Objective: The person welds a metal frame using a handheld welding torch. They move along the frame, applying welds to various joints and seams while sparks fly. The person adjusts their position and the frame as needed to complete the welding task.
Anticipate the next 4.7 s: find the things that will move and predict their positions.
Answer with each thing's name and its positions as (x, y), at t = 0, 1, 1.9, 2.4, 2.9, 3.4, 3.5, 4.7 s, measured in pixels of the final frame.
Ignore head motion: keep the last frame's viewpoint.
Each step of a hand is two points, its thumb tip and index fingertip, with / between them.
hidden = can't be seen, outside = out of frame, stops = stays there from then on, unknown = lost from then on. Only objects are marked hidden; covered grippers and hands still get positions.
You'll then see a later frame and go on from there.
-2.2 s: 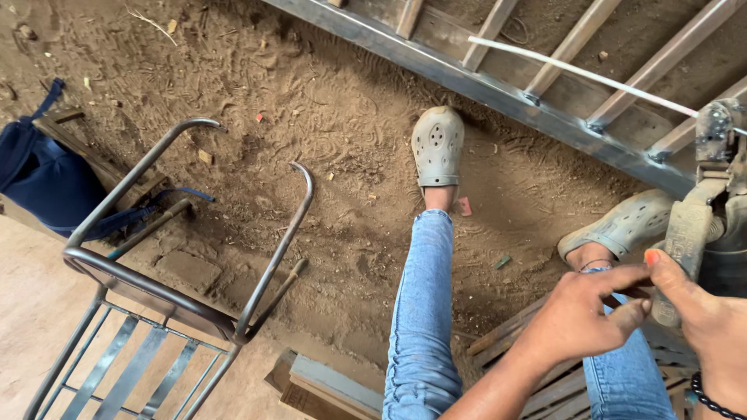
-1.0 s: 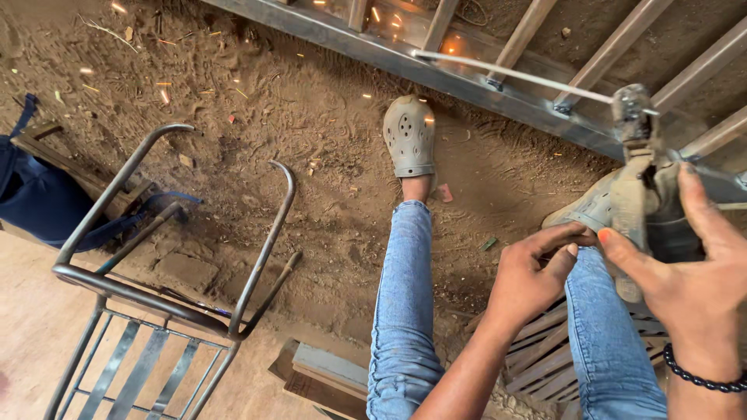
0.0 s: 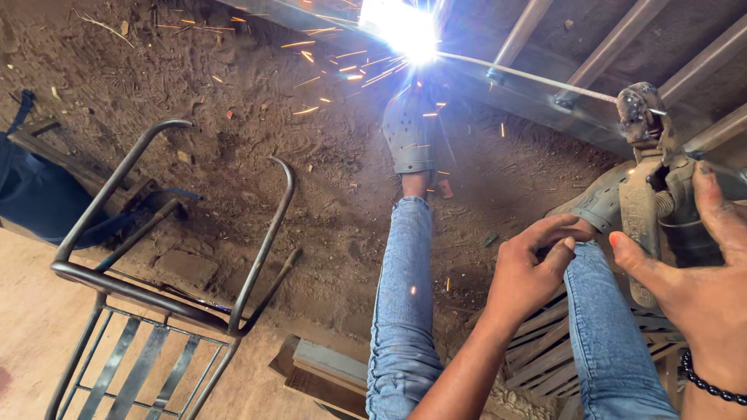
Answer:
welding electrode holder with rod: (657, 187) (669, 186) (670, 184) (669, 185) (661, 188) (580, 139) (566, 133) (544, 126)
left hand: (571, 242)/(573, 218) (571, 239)/(571, 217) (572, 235)/(575, 216) (571, 237)/(574, 218) (567, 242)/(572, 223) (627, 364)/(633, 355) (623, 353)/(633, 347) (617, 344)/(634, 320)
right hand: (616, 238)/(684, 193) (628, 236)/(689, 185) (635, 241)/(708, 177) (631, 237)/(702, 180) (626, 243)/(694, 195) (540, 201)/(609, 126) (526, 187)/(591, 105) (515, 181)/(565, 104)

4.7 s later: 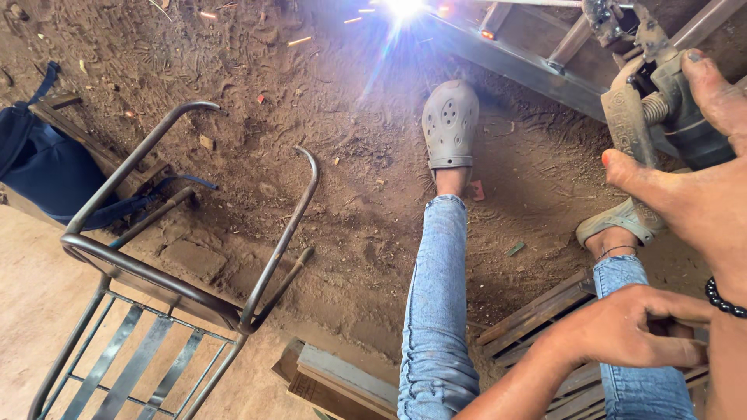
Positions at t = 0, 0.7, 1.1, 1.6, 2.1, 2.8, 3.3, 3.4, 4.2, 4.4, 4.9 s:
welding electrode holder with rod: (649, 96) (659, 90) (661, 88) (659, 92) (662, 96) (655, 106) (576, 30) (562, 32) (535, 41) stops
left hand: (697, 354)/(716, 328) (698, 356)/(711, 329) (698, 358)/(717, 334) (697, 361)/(715, 334) (693, 366)/(717, 335) (685, 364)/(701, 342) (641, 310)/(656, 283) (636, 306)/(653, 279) (625, 294)/(637, 277) (625, 295)/(639, 279) (628, 297)/(641, 281)
right hand: (604, 159)/(679, 71) (618, 150)/(687, 65) (617, 148)/(679, 66) (619, 147)/(665, 69) (620, 150)/(648, 82) (619, 155)/(657, 86) (544, 94)/(606, 14) (532, 92)/(590, 7) (517, 101)/(567, 7) (515, 99)/(565, 3) (520, 102)/(559, 2)

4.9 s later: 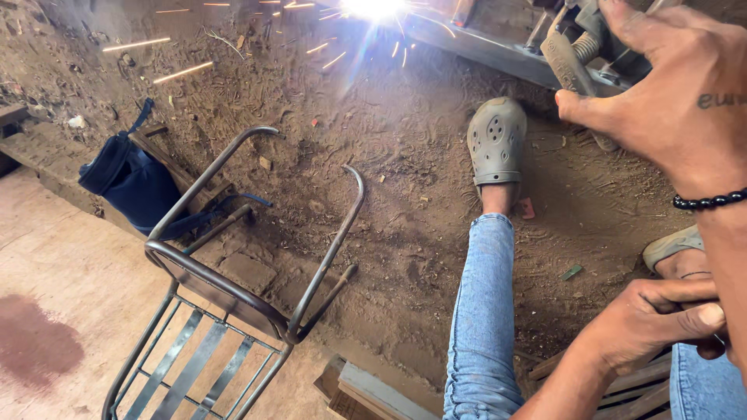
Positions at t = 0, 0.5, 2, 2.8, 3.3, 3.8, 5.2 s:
welding electrode holder with rod: (582, 42) (586, 40) (585, 48) (585, 49) (679, 65) outside (429, 63)
left hand: (709, 317)/(725, 301) (718, 329)/(741, 307) (733, 353)/outside (733, 350)/outside (676, 415)/(725, 370) (628, 377)/(620, 274) (434, 202)/(444, 174)
right hand: (570, 106)/(609, 6) (573, 97)/(607, 11) (573, 102)/(601, 28) (567, 110)/(617, 16) (619, 110)/(732, 16) outside/(502, 402) (391, 129)/(420, 107)

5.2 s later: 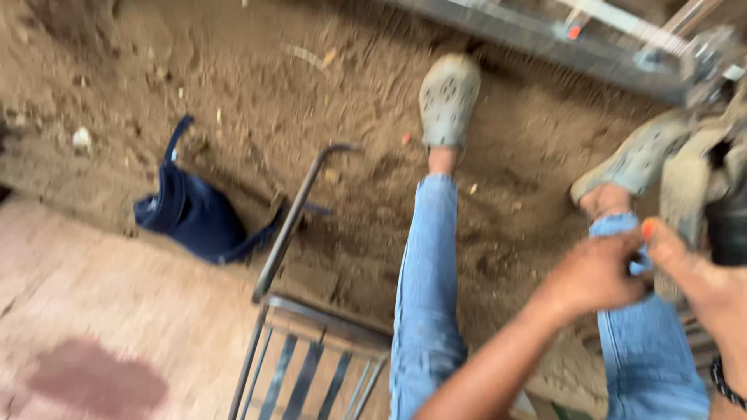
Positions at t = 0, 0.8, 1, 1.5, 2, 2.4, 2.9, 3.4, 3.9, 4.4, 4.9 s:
welding electrode holder with rod: (706, 157) (722, 131) (728, 125) (737, 123) (740, 120) (733, 123) (727, 128) (724, 131) (708, 142) (704, 149) (713, 141)
left hand: (650, 275)/(652, 241) (674, 245)/(680, 236) (680, 243)/(688, 232) (685, 222)/(697, 225) (656, 189)/(692, 214) (664, 203)/(702, 203) (676, 212)/(708, 199) (659, 204)/(711, 201) (646, 210)/(695, 206) (646, 214)/(688, 215) (659, 220)/(664, 223)
right hand: (648, 224)/(673, 196) (674, 192)/outside (682, 186)/outside (692, 186)/outside (683, 185)/outside (681, 186)/outside (678, 189)/outside (674, 192)/outside (664, 195)/(737, 125) (660, 196)/(722, 134) (660, 185)/(734, 127)

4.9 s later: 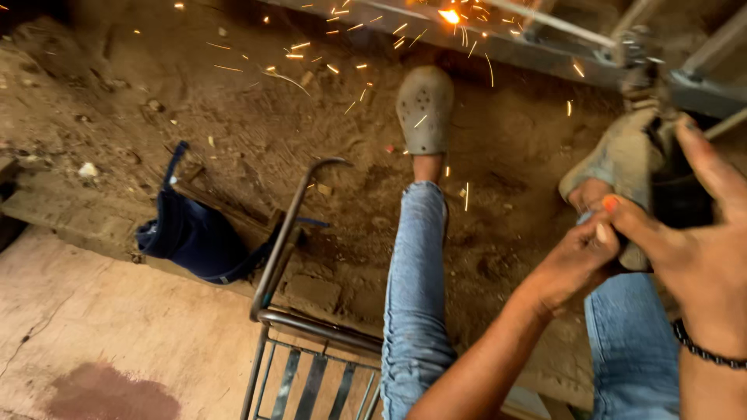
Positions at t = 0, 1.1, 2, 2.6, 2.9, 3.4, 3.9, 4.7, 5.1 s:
welding electrode holder with rod: (648, 146) (524, 80) (542, 26) outside (569, 2) (457, 32) (471, 63) (377, 102) (348, 45)
left hand: (619, 222)/(633, 222) (520, 187)/(571, 163) (548, 172)/(591, 170) (562, 171)/(591, 171) (507, 174)/(532, 165) (273, 306)/(286, 295) outside (231, 278)/(255, 245) (245, 190)/(286, 125)
right hand: (602, 191)/(667, 132) (500, 135)/(538, 47) (515, 92)/(537, 4) (538, 58)/(573, 23) (520, 28)/(553, 40) (436, 92)/outside (441, 122)/(508, 23) (339, 154)/(410, 93) (333, 118)/(344, 30)

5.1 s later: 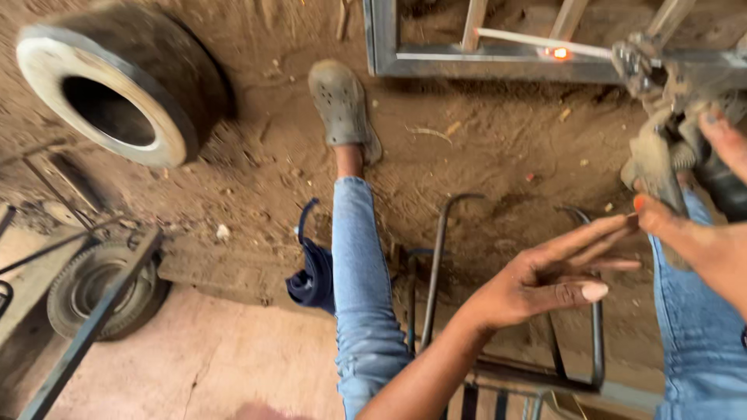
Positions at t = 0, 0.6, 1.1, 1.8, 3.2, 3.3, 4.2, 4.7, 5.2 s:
welding electrode holder with rod: (675, 140) (652, 131) (648, 137) (652, 137) (653, 139) (651, 139) (644, 149) (623, 131) (570, 112)
left hand: (598, 296)/(614, 225) (601, 274)/(619, 221) (598, 273)/(616, 224) (597, 275)/(619, 226) (479, 196)/(486, 179) (464, 193)/(472, 176) (442, 198)/(452, 183) (452, 194)/(462, 176) (507, 217)/(526, 191)
right hand: (637, 205)/(685, 131) (624, 187)/(672, 111) (626, 191)/(676, 112) (628, 194)/(678, 111) (625, 195)/(663, 116) (624, 196)/(665, 114) (614, 194)/(654, 124) (586, 178)/(633, 100) (550, 152)/(588, 92)

